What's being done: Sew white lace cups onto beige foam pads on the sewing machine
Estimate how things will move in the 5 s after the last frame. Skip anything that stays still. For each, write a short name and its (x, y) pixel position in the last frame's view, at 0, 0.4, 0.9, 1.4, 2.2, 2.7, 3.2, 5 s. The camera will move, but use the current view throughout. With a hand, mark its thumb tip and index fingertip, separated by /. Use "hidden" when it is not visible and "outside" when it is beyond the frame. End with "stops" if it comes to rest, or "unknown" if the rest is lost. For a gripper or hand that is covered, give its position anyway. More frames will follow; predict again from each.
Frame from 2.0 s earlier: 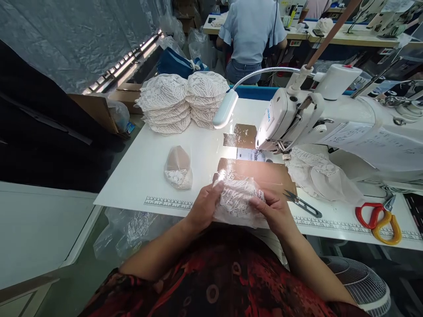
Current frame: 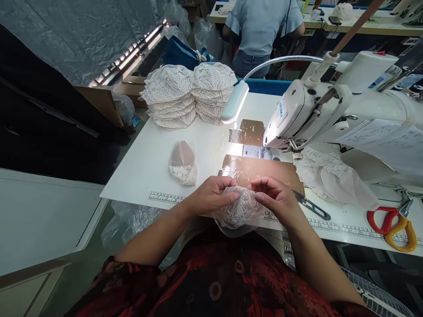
white lace cup with beige pad: (238, 210) (246, 205) (232, 169) (246, 157) (250, 160) (247, 152) (247, 149) (183, 154)
white lace cup with beige pad: (183, 163) (183, 163) (183, 163) (183, 163) (183, 163) (183, 163) (183, 163) (303, 185)
left hand: (242, 196)/(239, 198) (253, 200)/(247, 196) (230, 156)/(223, 163) (266, 176)/(262, 181) (259, 163)/(261, 160) (258, 159)/(262, 154) (255, 158)/(259, 150) (217, 184)/(214, 156)
right hand: (251, 195)/(250, 190) (253, 192)/(256, 200) (275, 180)/(270, 177) (271, 168)/(261, 169) (272, 171)/(260, 167) (270, 171)/(258, 163) (270, 169)/(258, 161) (282, 209)/(278, 204)

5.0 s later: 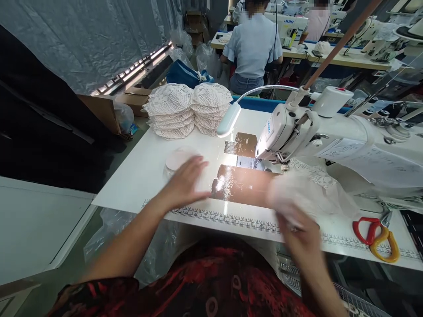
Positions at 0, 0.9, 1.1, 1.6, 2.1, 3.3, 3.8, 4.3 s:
white lace cup with beige pad: (293, 195) (241, 218) (233, 209) (230, 190) (232, 195) (239, 206) (227, 220) (233, 216)
left hand: (212, 192)/(210, 166) (228, 221)/(237, 205) (223, 218)/(227, 212) (233, 198)/(233, 188) (233, 203)/(233, 193) (236, 222)/(237, 213) (228, 219)/(233, 201) (233, 211)/(235, 202)
right hand: (272, 217)/(269, 213) (241, 218)/(243, 207) (249, 208)/(258, 210) (241, 206)/(238, 193) (241, 210)/(248, 188) (253, 197)/(258, 206) (233, 210)/(233, 209) (239, 201)/(242, 207)

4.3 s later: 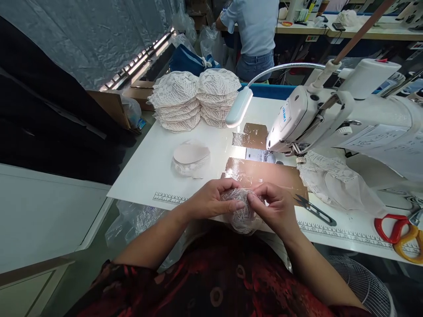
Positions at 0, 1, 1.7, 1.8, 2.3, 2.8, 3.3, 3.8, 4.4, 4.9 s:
white lace cup with beige pad: (242, 210) (223, 161) (247, 159) (248, 161) (248, 157) (248, 155) (249, 175) (248, 186) (248, 182) (251, 186)
left hand: (244, 206)/(245, 197) (215, 143)/(210, 148) (267, 174)/(261, 179) (265, 171)/(263, 174) (261, 164)/(265, 161) (257, 162)/(265, 155) (256, 181)/(267, 180) (252, 173)/(249, 170) (250, 160)/(252, 162) (258, 178)/(264, 165)
right hand: (250, 195)/(252, 201) (287, 182)/(284, 180) (272, 177)/(265, 180) (272, 177)/(264, 177) (273, 174)/(262, 166) (276, 176)/(262, 168) (274, 174)/(263, 169) (269, 177)/(260, 176) (270, 178)/(261, 178) (276, 176)/(264, 170)

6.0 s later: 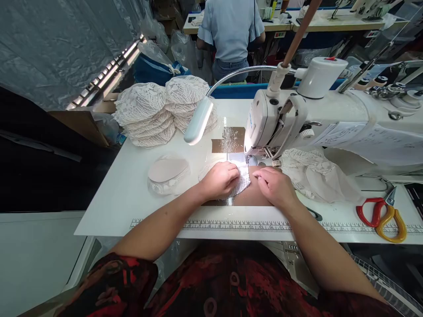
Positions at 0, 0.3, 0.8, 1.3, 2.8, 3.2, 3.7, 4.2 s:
white lace cup with beige pad: (230, 178) (229, 176) (224, 174) (224, 173) (223, 159) (222, 155) (222, 151) (228, 174)
left hand: (240, 179)/(237, 183) (236, 179)/(236, 181) (240, 188)/(248, 186) (240, 188)/(250, 186) (235, 170)/(245, 163) (237, 170)/(246, 167) (234, 166)/(245, 160) (236, 170)/(230, 170)
right hand: (262, 177)/(252, 177) (256, 186)/(246, 184) (259, 190)/(252, 193) (260, 188)/(250, 187) (257, 178)/(247, 173) (256, 177)/(246, 167) (257, 176)/(247, 168) (259, 175)/(248, 170)

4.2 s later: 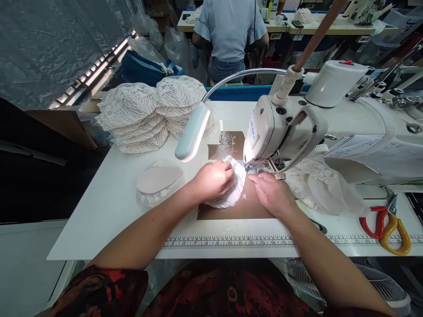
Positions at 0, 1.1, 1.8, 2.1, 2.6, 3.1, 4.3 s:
white lace cup with beige pad: (226, 183) (230, 181) (228, 170) (226, 166) stops
left hand: (235, 180)/(228, 178) (240, 185)/(246, 176) (240, 180)/(245, 174) (239, 176)/(243, 170) (239, 186)/(245, 181) (243, 186)/(245, 178) (243, 185)/(245, 182)

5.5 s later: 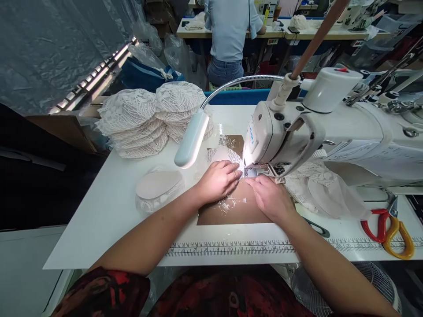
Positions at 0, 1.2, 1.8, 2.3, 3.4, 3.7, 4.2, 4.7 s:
white lace cup with beige pad: (159, 189) (191, 237) (234, 216) (240, 203) (228, 194) (230, 191) stops
white lace cup with beige pad: (224, 159) (210, 155) stops
left hand: (239, 180)/(242, 174) (188, 220)/(188, 210) (244, 190)/(224, 184) (233, 175)/(238, 176) (234, 185)/(244, 177) (240, 194)/(246, 187) (242, 194)/(239, 191) (242, 193)/(241, 190)
right hand: (258, 188)/(245, 180) (257, 189)/(248, 183) (250, 202)/(249, 207) (250, 193)/(246, 184) (250, 190)/(247, 181) (257, 186)/(249, 182) (256, 188)/(246, 185) (258, 189)/(247, 188)

